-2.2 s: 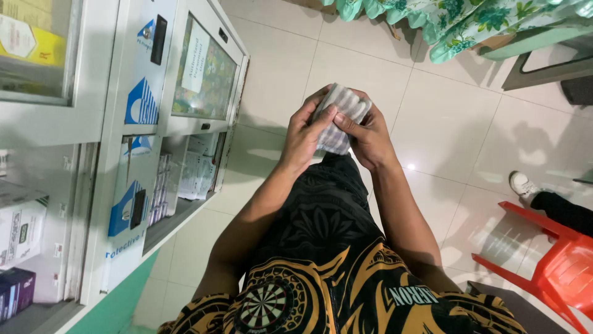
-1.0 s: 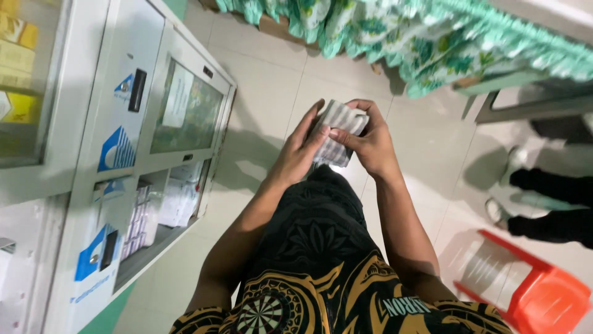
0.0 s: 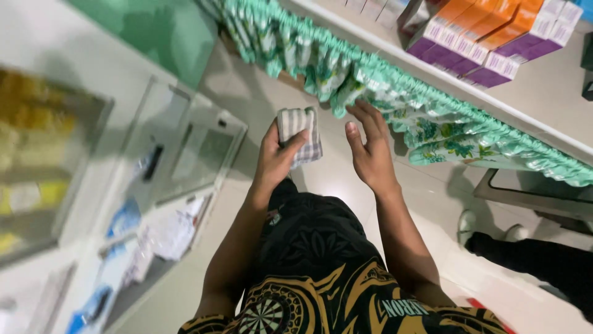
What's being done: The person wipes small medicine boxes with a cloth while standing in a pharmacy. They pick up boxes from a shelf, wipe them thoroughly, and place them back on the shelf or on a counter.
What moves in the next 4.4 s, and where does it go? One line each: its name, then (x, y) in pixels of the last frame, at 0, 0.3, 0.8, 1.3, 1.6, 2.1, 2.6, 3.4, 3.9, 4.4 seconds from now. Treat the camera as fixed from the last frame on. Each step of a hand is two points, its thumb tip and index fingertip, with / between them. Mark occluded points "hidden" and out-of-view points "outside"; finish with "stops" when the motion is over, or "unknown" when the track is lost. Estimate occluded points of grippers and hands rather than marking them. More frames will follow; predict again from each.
gray and white checked cloth: (299, 135) (288, 89) (317, 36) (363, 15) (382, 9) (384, 11) (361, 5) outside outside outside
left hand: (309, 133)/(301, 123) (296, 90)/(289, 80) (325, 32)/(318, 26) (376, 11)/(364, 4) (394, 5)/outside (398, 3)/outside outside outside outside outside
right hand: (350, 123)/(346, 106) (340, 80)/(339, 68) (365, 37)/(371, 24) (404, 16)/(410, 3) (426, 15)/(433, 0) (423, 20)/(433, 1) (399, 9)/outside outside outside outside

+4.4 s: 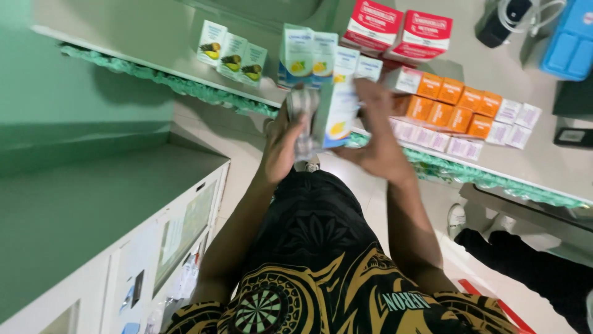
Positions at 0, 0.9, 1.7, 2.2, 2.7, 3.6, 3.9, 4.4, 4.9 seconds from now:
gray and white checked cloth: (302, 119) (328, 241) outside outside outside outside outside outside outside
white and blue Cefalexin box: (335, 113) (354, 220) (276, 328) outside outside outside outside outside outside
left hand: (300, 115)/(303, 84) (334, 249)/(331, 214) outside/(259, 322) outside outside outside outside outside outside
right hand: (330, 144)/(353, 79) (351, 243)/(368, 217) outside outside outside outside outside outside outside

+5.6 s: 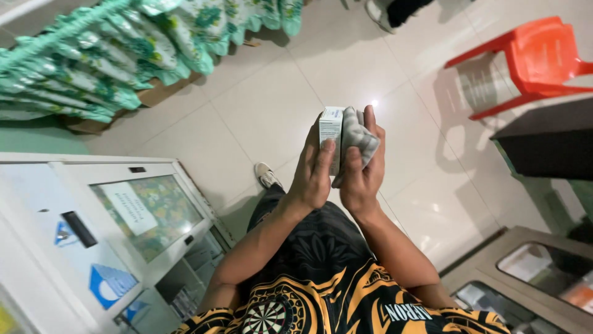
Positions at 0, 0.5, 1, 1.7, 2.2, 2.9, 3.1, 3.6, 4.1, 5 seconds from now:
gray and white checked cloth: (357, 142) (436, 222) (476, 224) (462, 232) (484, 227) (466, 234) (467, 232) (470, 230) (486, 230) (477, 220)
white and blue Cefalexin box: (330, 135) (416, 205) (459, 228) (451, 217) (463, 234) (466, 223) (463, 222) (468, 218) (480, 228) (472, 221)
left hand: (335, 136)/(334, 105) (421, 213)/(407, 176) (466, 240)/(456, 196) (454, 226)/(449, 187) (475, 245)/(464, 202) (468, 235)/(460, 192) (467, 235)/(457, 193) (472, 231)/(464, 190) (488, 238)/(476, 195) (479, 228)/(474, 188)
right hand: (352, 150)/(371, 112) (415, 241)/(443, 190) (469, 241)/(473, 213) (449, 253)/(466, 221) (473, 248)/(486, 209) (457, 255)/(473, 217) (460, 248)/(474, 213) (461, 250)/(485, 212) (478, 249)/(494, 207) (468, 235)/(482, 203)

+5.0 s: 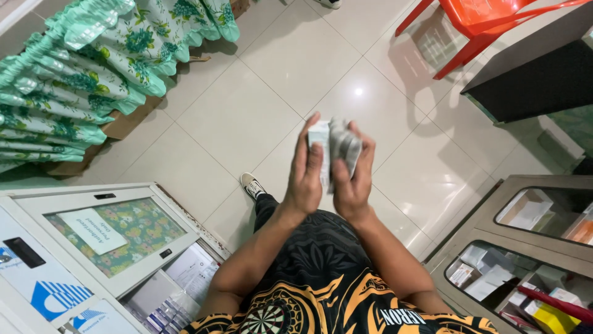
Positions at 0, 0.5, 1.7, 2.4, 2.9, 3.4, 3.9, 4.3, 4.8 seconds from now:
gray and white checked cloth: (345, 148) (296, 152) (168, 80) (139, 80) (132, 92) (137, 97) (128, 95) (130, 80) (127, 91)
white and blue Cefalexin box: (319, 146) (273, 128) (140, 64) (105, 76) (92, 82) (95, 85) (83, 83) (109, 91) (105, 85)
left hand: (315, 148)/(320, 114) (264, 132)/(266, 102) (132, 63)/(137, 40) (103, 74)/(103, 50) (90, 86)/(90, 58) (89, 89)/(93, 61) (76, 85)/(74, 57) (101, 88)/(103, 62) (96, 85)/(100, 58)
right hand: (337, 164)/(349, 131) (292, 172)/(305, 131) (161, 93)/(171, 52) (127, 87)/(136, 54) (123, 105)/(128, 71) (129, 111)/(135, 72) (118, 107)/(123, 69) (121, 92)/(124, 50) (119, 104)/(122, 60)

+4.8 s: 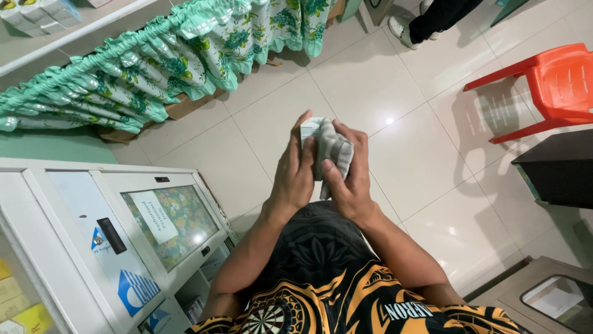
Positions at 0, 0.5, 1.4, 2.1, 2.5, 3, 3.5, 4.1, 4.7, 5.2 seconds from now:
gray and white checked cloth: (334, 151) (322, 157) (280, 152) (280, 144) (304, 163) (295, 212) outside outside outside outside
white and blue Cefalexin box: (310, 137) (296, 138) (255, 155) (261, 157) (280, 174) (295, 239) outside outside outside outside
left hand: (310, 140)/(308, 109) (299, 142)/(285, 107) (255, 153)/(241, 122) (263, 156)/(239, 133) (276, 176)/(247, 161) (281, 251)/(263, 225) outside outside outside outside
right hand: (324, 163)/(337, 120) (314, 167)/(322, 125) (272, 162)/(270, 120) (277, 157)/(261, 118) (304, 176)/(279, 146) (299, 222)/(272, 203) outside outside outside outside

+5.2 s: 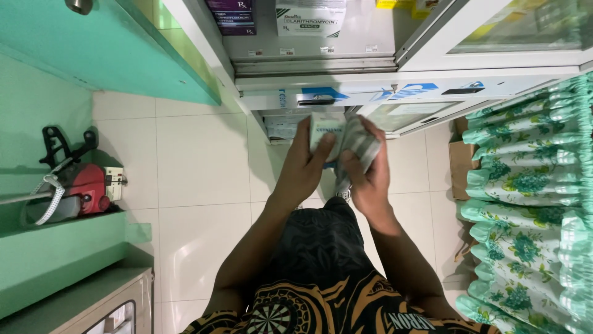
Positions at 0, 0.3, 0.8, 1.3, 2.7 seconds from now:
gray and white checked cloth: (359, 147) (366, 138) (372, 137) (366, 148) (307, 127)
white and blue Cefalexin box: (327, 137) (342, 152) (351, 153) (345, 146) (358, 137)
left hand: (332, 137)/(328, 118) (342, 161)/(342, 141) (348, 161)/(342, 139) (341, 158)/(332, 126) (316, 142)/(322, 128)
right hand: (341, 150)/(359, 115) (367, 139)/(372, 125) (379, 138)/(377, 125) (361, 140)/(362, 127) (359, 140)/(362, 124)

